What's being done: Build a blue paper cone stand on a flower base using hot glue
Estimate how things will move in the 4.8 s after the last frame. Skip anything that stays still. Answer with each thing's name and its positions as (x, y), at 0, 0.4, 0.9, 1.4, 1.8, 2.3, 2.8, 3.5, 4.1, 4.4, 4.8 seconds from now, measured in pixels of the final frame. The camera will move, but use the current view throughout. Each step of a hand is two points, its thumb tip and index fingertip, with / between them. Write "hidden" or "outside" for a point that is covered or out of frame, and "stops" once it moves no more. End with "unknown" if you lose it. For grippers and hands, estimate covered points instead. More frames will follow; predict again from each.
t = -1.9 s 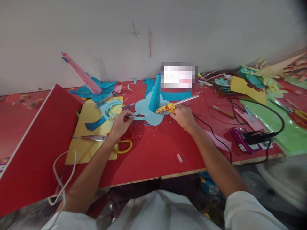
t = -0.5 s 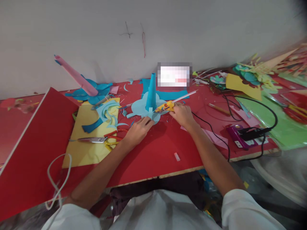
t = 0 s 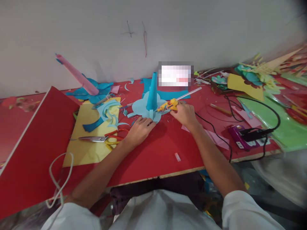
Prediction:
yellow hot glue gun: (169, 105) (166, 108) (165, 108) (164, 108) (166, 107) (167, 106) (166, 107) stops
right hand: (174, 110)/(174, 105) (166, 110)/(170, 106) (164, 111)/(169, 107) (164, 110)/(169, 107) (167, 110)/(171, 106) (167, 110)/(171, 106) (168, 111)/(171, 107) stops

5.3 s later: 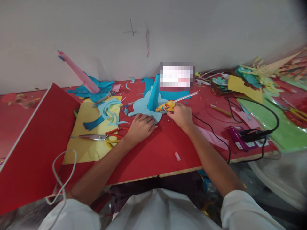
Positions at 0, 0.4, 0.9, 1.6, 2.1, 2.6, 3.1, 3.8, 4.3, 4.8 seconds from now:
yellow hot glue gun: (167, 107) (168, 106) (168, 106) (187, 96) (185, 97) (172, 102) (164, 107) (172, 103) (169, 105) (165, 106)
left hand: (156, 126)/(155, 121) (156, 125)/(155, 121) (155, 124)/(155, 122) (155, 87)/(155, 79) (156, 86)/(151, 81) (133, 114)/(129, 114) (130, 112)/(129, 111) (140, 118)/(141, 118) (142, 118)/(142, 120) (134, 113)/(136, 113)
right hand: (170, 111)/(172, 107) (171, 111)/(173, 107) (170, 110)/(172, 106) (180, 100)/(184, 105) (179, 101)/(183, 106) (167, 106)/(173, 107) (166, 112)/(168, 105) (172, 107)/(174, 103) (170, 110)/(172, 104) (170, 111)/(170, 107)

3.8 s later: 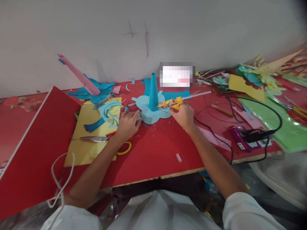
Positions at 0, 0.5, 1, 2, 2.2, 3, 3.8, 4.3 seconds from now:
yellow hot glue gun: (173, 104) (170, 106) (166, 107) (168, 107) (169, 106) (166, 107) stops
left hand: (140, 119)/(141, 119) (142, 120)/(142, 122) (135, 114)/(136, 115) (148, 118)/(149, 120) (149, 121)/(150, 122) (150, 123)/(152, 124) (155, 125)/(151, 125) (153, 123)/(152, 121)
right hand: (172, 108)/(175, 103) (170, 111)/(172, 105) (171, 112)/(170, 107) (172, 112)/(172, 106) (174, 112)/(173, 105) (165, 111)/(170, 105) stops

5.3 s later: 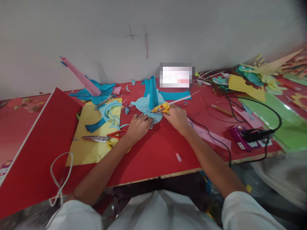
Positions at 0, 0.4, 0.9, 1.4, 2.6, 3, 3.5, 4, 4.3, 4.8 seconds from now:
right hand: (163, 112)/(167, 108) (167, 112)/(169, 107) (171, 112)/(172, 106) (170, 112)/(172, 105) (170, 112)/(172, 107) (170, 112)/(171, 107) (168, 111)/(171, 107) (168, 112)/(170, 108) (164, 112)/(168, 108) (164, 112)/(168, 108)

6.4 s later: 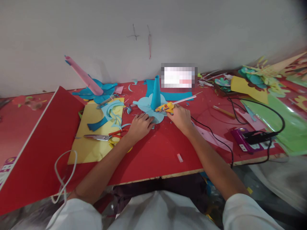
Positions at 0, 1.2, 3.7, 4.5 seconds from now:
yellow hot glue gun: (166, 108) (171, 107) (172, 104) (168, 107)
left hand: (153, 124)/(153, 120) (153, 124)/(153, 120) (151, 119)/(154, 110) (149, 121)/(152, 120)

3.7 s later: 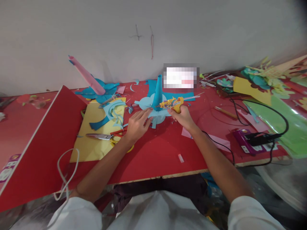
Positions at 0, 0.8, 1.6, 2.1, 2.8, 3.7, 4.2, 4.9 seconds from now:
left hand: (152, 119)/(155, 110) (150, 120)/(154, 120) (153, 121)/(154, 120) (153, 122)/(154, 120) (149, 116)/(152, 113) (147, 102)/(150, 102) (149, 103)/(149, 103) (131, 96)/(133, 90)
right hand: (167, 109)/(172, 114) (171, 112)/(173, 107) (174, 113)/(175, 109) (176, 113)/(175, 108) (171, 109)/(176, 106) stops

